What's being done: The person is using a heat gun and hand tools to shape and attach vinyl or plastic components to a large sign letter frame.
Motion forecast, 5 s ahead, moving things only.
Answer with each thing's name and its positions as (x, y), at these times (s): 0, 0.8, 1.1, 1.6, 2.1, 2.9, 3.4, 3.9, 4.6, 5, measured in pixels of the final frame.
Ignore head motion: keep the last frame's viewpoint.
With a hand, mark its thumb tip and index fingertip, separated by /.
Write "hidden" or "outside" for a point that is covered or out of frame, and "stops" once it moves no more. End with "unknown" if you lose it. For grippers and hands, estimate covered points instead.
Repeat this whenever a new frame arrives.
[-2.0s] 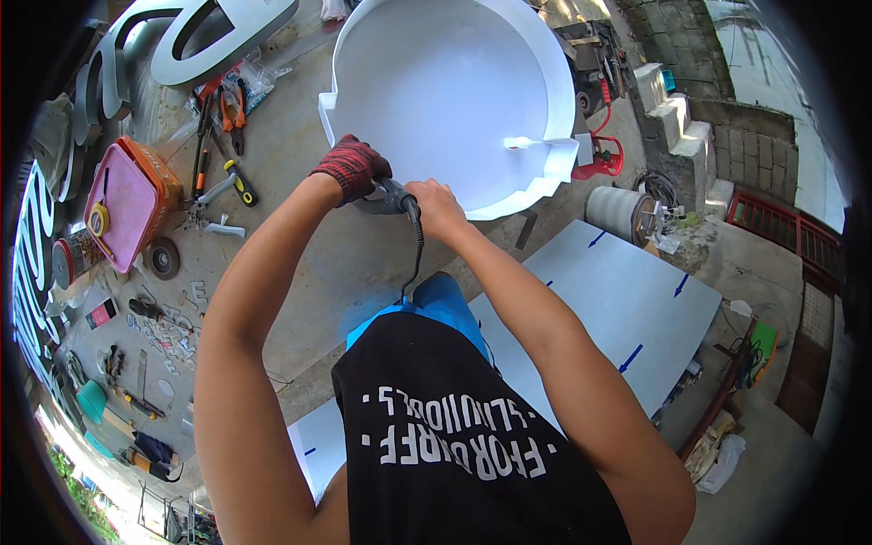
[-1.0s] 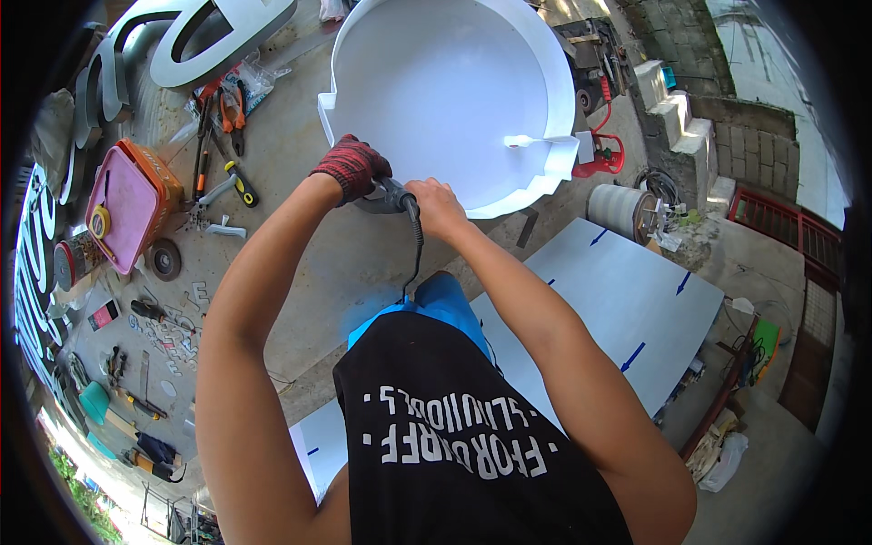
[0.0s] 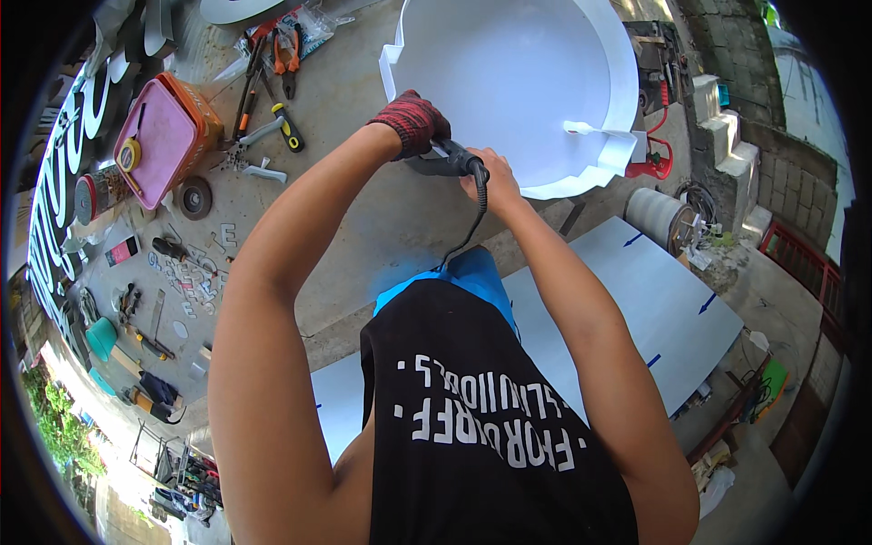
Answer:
black corded flat iron: (443, 159) (451, 161) (450, 162) (445, 162) (446, 164) (430, 153) (422, 147) (433, 156) (446, 171) (450, 169)
right hand: (467, 176)/(462, 160) (470, 178)/(465, 160) (470, 175)/(463, 159) (471, 171)/(459, 159) (471, 171)/(459, 158) (463, 163)/(450, 155) (456, 168)/(448, 148) (457, 166)/(445, 138) (458, 170)/(449, 143) (453, 171)/(451, 142)

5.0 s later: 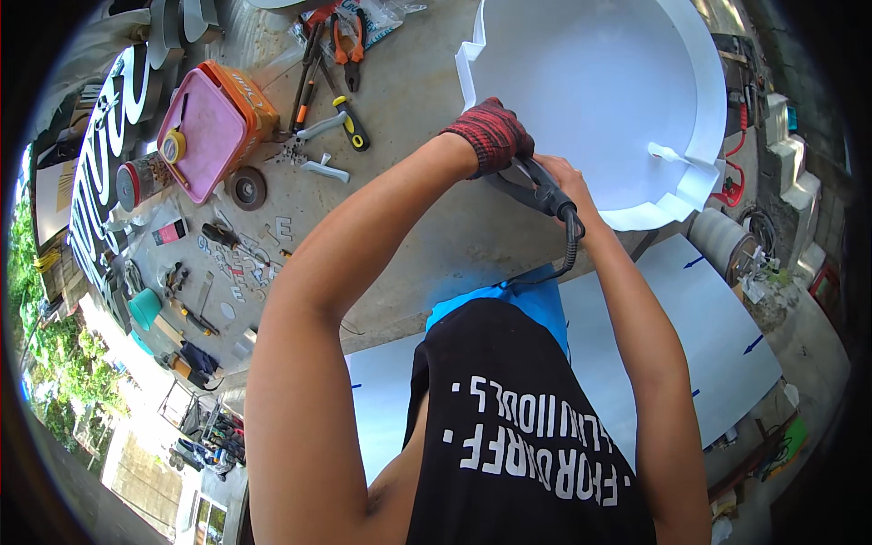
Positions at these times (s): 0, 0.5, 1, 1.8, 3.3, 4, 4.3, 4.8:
right hand: (529, 187)/(529, 154) (534, 186)/(531, 152) (538, 185)/(532, 151) (536, 181)/(532, 152) (531, 182)/(529, 153) (540, 183)/(538, 173) stops

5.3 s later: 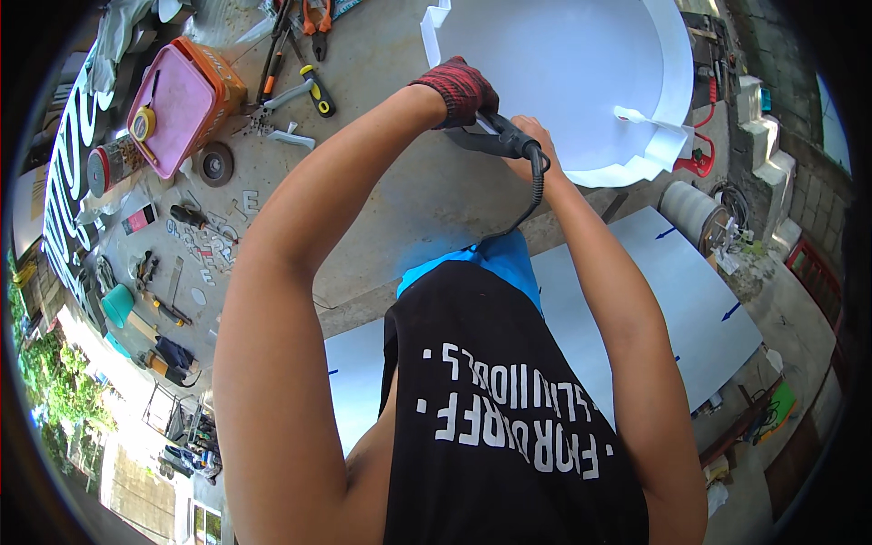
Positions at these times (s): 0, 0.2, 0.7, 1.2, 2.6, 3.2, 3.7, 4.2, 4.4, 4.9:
black corded flat iron: (488, 135) (493, 135) (496, 136) (495, 135) (493, 136) (495, 136) (494, 135) (515, 143) (520, 144) (524, 147)
left hand: (464, 118)/(485, 111) (468, 113)/(488, 114) (469, 116)/(485, 115) (467, 116)/(485, 115) (466, 113)/(488, 110) (469, 112)/(488, 113) (461, 121)/(490, 109) (519, 207)/(533, 111) (519, 185)/(540, 122) (515, 156)/(536, 129)
right hand: (506, 147)/(508, 133) (508, 153)/(509, 130) (507, 145)/(497, 113) (508, 145)/(496, 114) (500, 146)/(505, 120) (505, 143)/(508, 133) (505, 147)/(510, 133) (501, 147)/(502, 137) (504, 147)/(502, 139) (495, 140)/(491, 127)

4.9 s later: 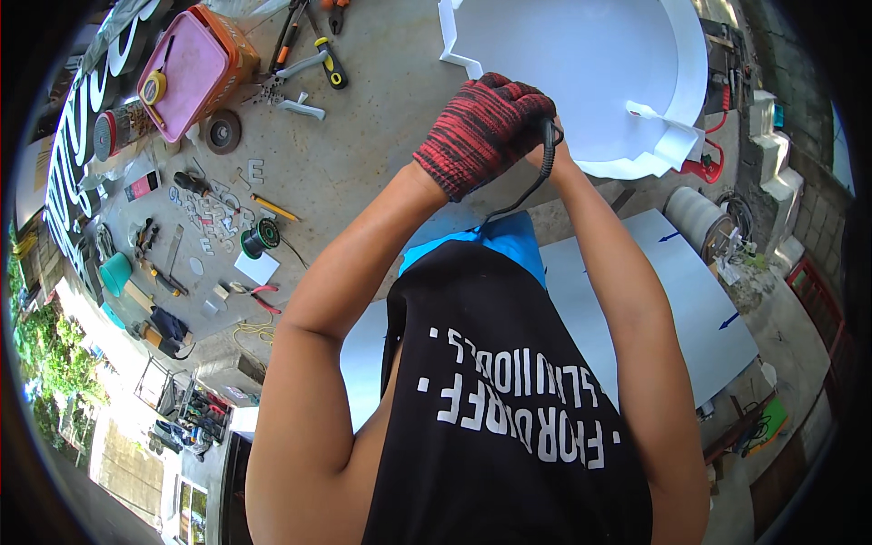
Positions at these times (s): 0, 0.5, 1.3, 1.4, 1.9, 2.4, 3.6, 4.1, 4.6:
black corded flat iron: (534, 131) (526, 123) (473, 68) (431, 71) (364, 114) (387, 141) stops
left hand: (525, 136)/(548, 110) (527, 131)/(549, 107) (454, 68)/(452, 34) (346, 76)/(344, 45) (272, 106)/(278, 92) (316, 173)/(302, 168) (534, 112)/(492, 114) (532, 105)/(507, 113) (539, 106)/(508, 114)
right hand: (506, 123)/(502, 110) (509, 127)/(507, 120) (509, 125)/(506, 120) (508, 126)/(506, 120) (514, 124)/(513, 117) (517, 122)/(516, 115) (520, 129)/(511, 112) (524, 134)/(512, 108) (527, 131)/(515, 111)

